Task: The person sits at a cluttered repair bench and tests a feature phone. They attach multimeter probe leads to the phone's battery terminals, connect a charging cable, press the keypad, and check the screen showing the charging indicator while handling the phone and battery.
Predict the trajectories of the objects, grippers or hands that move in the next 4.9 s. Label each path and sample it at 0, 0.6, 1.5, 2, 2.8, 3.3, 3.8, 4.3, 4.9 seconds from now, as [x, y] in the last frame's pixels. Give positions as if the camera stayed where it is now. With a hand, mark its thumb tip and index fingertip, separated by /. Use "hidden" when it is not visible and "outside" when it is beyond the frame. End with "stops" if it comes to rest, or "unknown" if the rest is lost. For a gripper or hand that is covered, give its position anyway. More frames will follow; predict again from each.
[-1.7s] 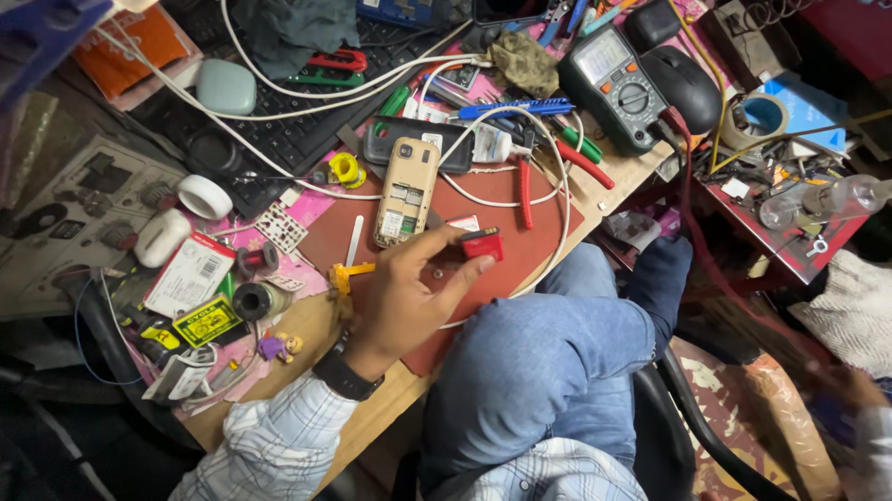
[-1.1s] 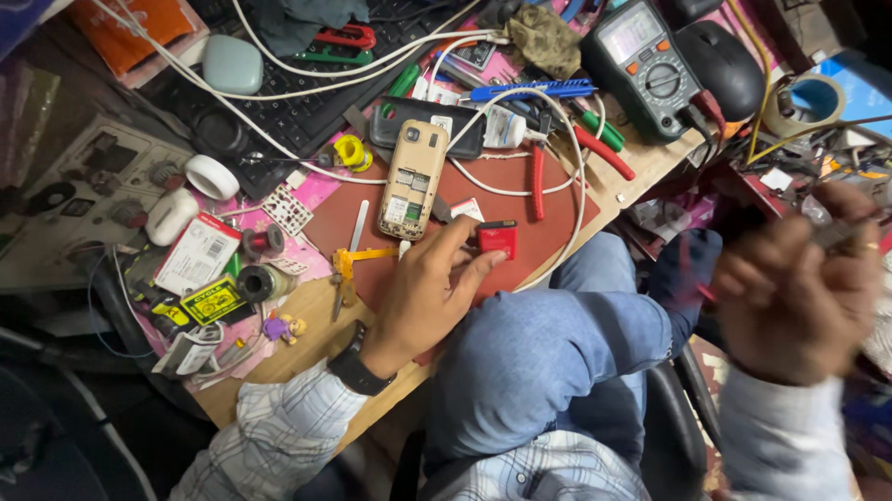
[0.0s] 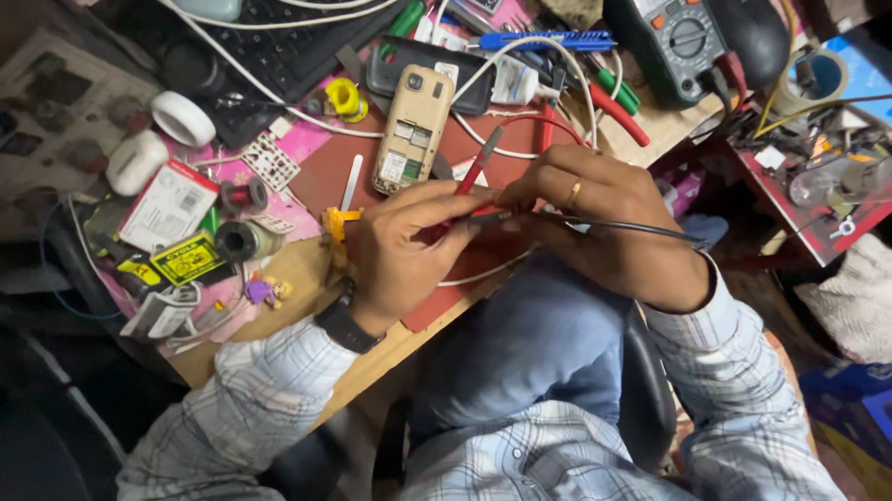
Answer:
red multimeter probe: [474, 170] [493, 173] [439, 178] [460, 205] [462, 219] [460, 219] [458, 216] [457, 215] [466, 213]
black multimeter probe: [519, 217] [525, 243] [536, 245] [540, 253] [542, 255] [612, 273] [600, 261] [577, 249] [583, 243]
left hand: [474, 223]/[480, 194] [448, 202]/[485, 147] [468, 206]/[460, 184] [492, 227]/[484, 209] [495, 234]/[487, 221] [492, 235]/[479, 217] [491, 234]/[476, 217] [491, 232]/[473, 213] [502, 225]/[491, 210]
right hand: [519, 230]/[512, 199] [502, 248]/[508, 226] [522, 252]/[521, 231] [510, 244]/[511, 226] [510, 248]/[514, 223] [715, 306]/[618, 227] [552, 258]/[573, 243] [539, 244]/[554, 234] [544, 241]/[562, 225]

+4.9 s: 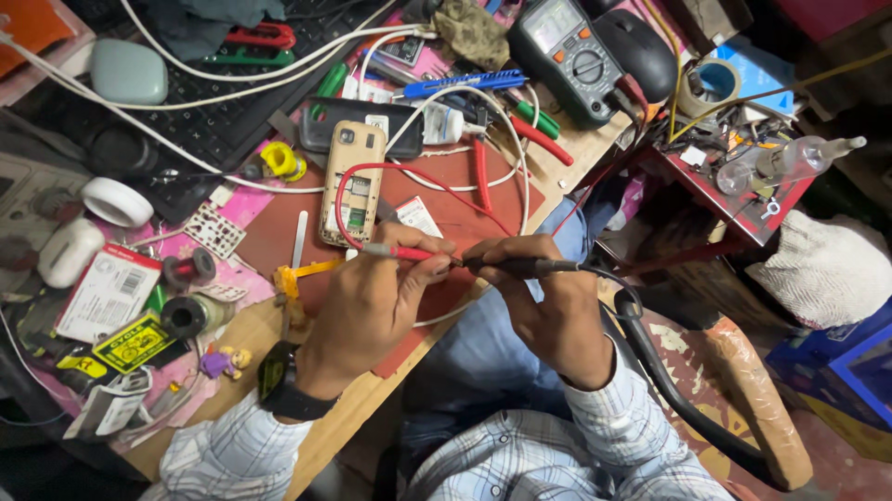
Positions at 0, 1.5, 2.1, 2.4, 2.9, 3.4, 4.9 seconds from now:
red multimeter probe: [406, 253] [369, 262] [284, 207] [281, 196] [281, 180] [285, 179] [399, 209]
black multimeter probe: [521, 264] [514, 288] [407, 227] [395, 209] [389, 206] [387, 202] [450, 204]
left hand: [442, 259]/[429, 247] [381, 289]/[361, 262] [311, 219]/[281, 221] [308, 211]/[282, 211] [307, 191]/[290, 188] [313, 187]/[294, 191] [377, 234]/[358, 222]
right hand: [486, 268]/[498, 251] [490, 281]/[487, 265] [378, 230]/[371, 222] [368, 213]/[360, 207] [364, 214]/[359, 202] [357, 211]/[350, 202] [416, 214]/[400, 194]

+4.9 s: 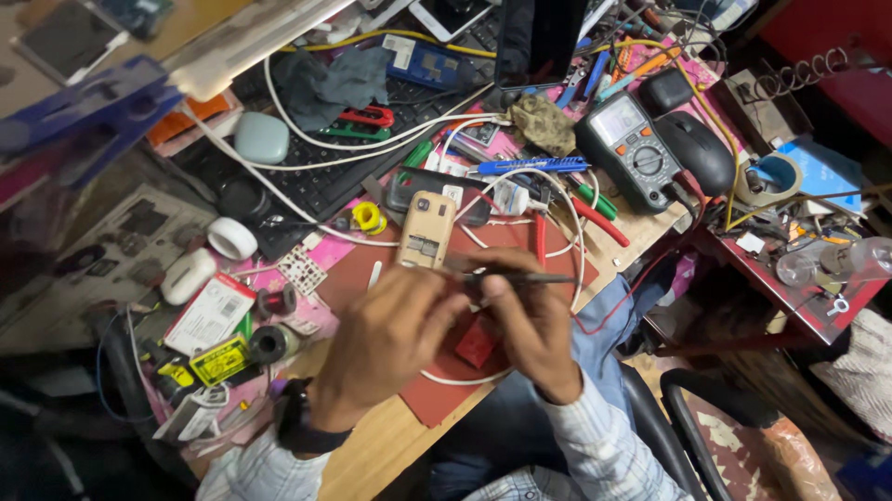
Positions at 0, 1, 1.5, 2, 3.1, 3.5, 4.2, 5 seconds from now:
gold and black feature phone: [424, 239] [418, 243] [436, 254] [433, 277] [380, 254] [390, 258] [397, 259] [447, 284]
red phone battery: [478, 341] [478, 341] [478, 341] [478, 341] [478, 341] [478, 341] [476, 346] [543, 327]
white charging cable: [578, 278] [578, 278] [585, 358] [605, 352] [595, 354] [604, 308] [535, 296] [516, 280]
left hand: [455, 296]/[439, 284] [426, 296]/[387, 239] [460, 328]/[444, 277] [385, 336]/[454, 295] [332, 331]/[385, 266] [365, 340]/[403, 281] [383, 343]/[413, 280] [424, 383]/[457, 303]
right hand: [488, 282]/[476, 263] [650, 388]/[669, 368] [550, 428]/[552, 409] [481, 390]/[493, 369] [433, 426]/[437, 391] [523, 374]/[527, 356] [482, 388]/[507, 357] [566, 363]/[567, 327]

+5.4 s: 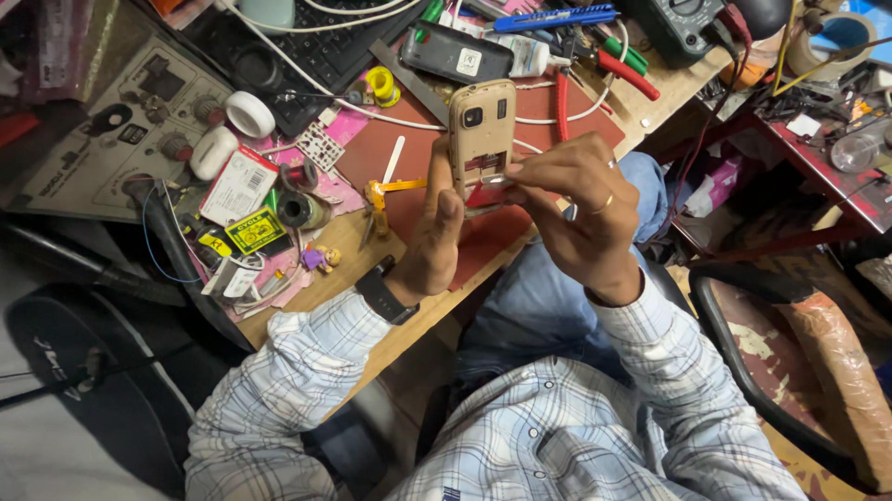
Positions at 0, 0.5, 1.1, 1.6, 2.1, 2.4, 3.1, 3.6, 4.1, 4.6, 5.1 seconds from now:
gold and black feature phone: [482, 141] [479, 144] [463, 138] [454, 139] [442, 127] [445, 128] [531, 166] [495, 168] [529, 206] [497, 188] [490, 190]
red phone battery: [489, 193] [477, 184] [467, 185] [441, 174] [452, 152] [455, 154] [571, 188] [529, 197] [572, 239] [503, 198] [486, 201]
white charging cable: [530, 146] [566, 181] [570, 189] [568, 189] [557, 205] [561, 283] [639, 262] [691, 315] [660, 293] [526, 259] [524, 267]
left hand: [446, 195]/[467, 127] [439, 188]/[470, 128] [447, 151]/[469, 126] [445, 148]/[466, 124] [447, 136]/[453, 107] [459, 145]/[455, 110] [531, 206]/[534, 154] [506, 201]/[516, 162] [529, 203]/[531, 156] [500, 183]/[481, 139] [493, 185]/[469, 137]
right hand: [511, 189]/[525, 171] [496, 192]/[494, 150] [477, 214]/[482, 152] [561, 244]/[573, 211] [563, 265]/[547, 259] [607, 285]/[668, 249] outside outside [711, 278]/[725, 238] [551, 256]/[560, 233] [551, 249]/[557, 222]

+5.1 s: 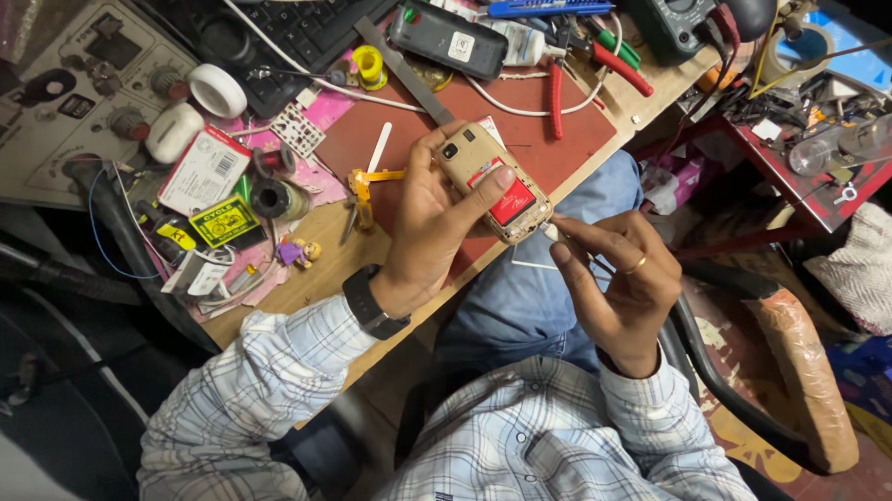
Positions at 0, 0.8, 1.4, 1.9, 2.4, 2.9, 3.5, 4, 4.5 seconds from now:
gold and black feature phone: [493, 182] [491, 176] [488, 175] [493, 179] [492, 177] [490, 180] [487, 180] [490, 185] [525, 197]
red phone battery: [505, 193] [507, 195] [507, 197] [511, 199] [510, 198] [508, 201] [508, 202] [511, 208] [553, 222]
white charging cable: [530, 264] [536, 271] [534, 269] [539, 265] [537, 269] [534, 273] [532, 270] [527, 271] [507, 280]
left hand: [498, 177]/[470, 125] [513, 192]/[447, 115] [515, 196]/[441, 119] [518, 199]/[446, 122] [518, 201]/[443, 128] [515, 204]/[439, 131] [515, 205]/[436, 134] [517, 210]/[441, 138] [509, 215]/[493, 142]
right hand: [557, 246]/[567, 218] [579, 242]/[563, 234] [574, 240]/[560, 232] [577, 238]/[561, 231] [577, 231]/[560, 225] [575, 231]/[559, 225] [572, 231]/[555, 226] [564, 233]/[556, 218] [531, 253]/[553, 193]

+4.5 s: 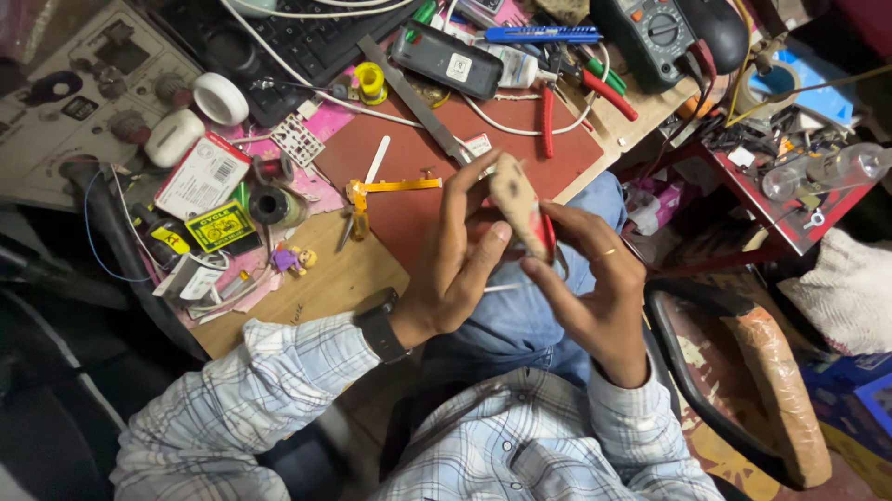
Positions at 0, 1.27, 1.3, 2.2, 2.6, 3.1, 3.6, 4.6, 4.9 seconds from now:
gold and black feature phone: [520, 209] [400, 106] [399, 104] [374, 71] [375, 75] [374, 82] [317, 80] [320, 72] [318, 73]
white charging cable: [502, 288] [506, 276] [508, 273] [497, 247] [497, 258] [492, 267] [480, 254] [493, 250] [491, 248]
flat metal file: [418, 106] [418, 106] [418, 106] [418, 106] [454, 91] [510, 155] [461, 311] [385, 295] [393, 294]
left hand: [505, 225]/[491, 156] [407, 116]/[415, 98] [408, 112]/[415, 96] [375, 75]/[381, 69] [379, 82]/[384, 76] [373, 88]/[375, 71] [305, 80]/[314, 54] [315, 78]/[320, 56] [315, 86]/[305, 47]
right hand: [525, 262]/[546, 206] [573, 106]/[556, 116] [584, 103]/[566, 116] [473, 166]/[483, 132] [500, 134]/[506, 123] [614, 202]/[618, 196] [554, 349]/[548, 339] [441, 379]/[421, 357] [445, 364]/[425, 351]

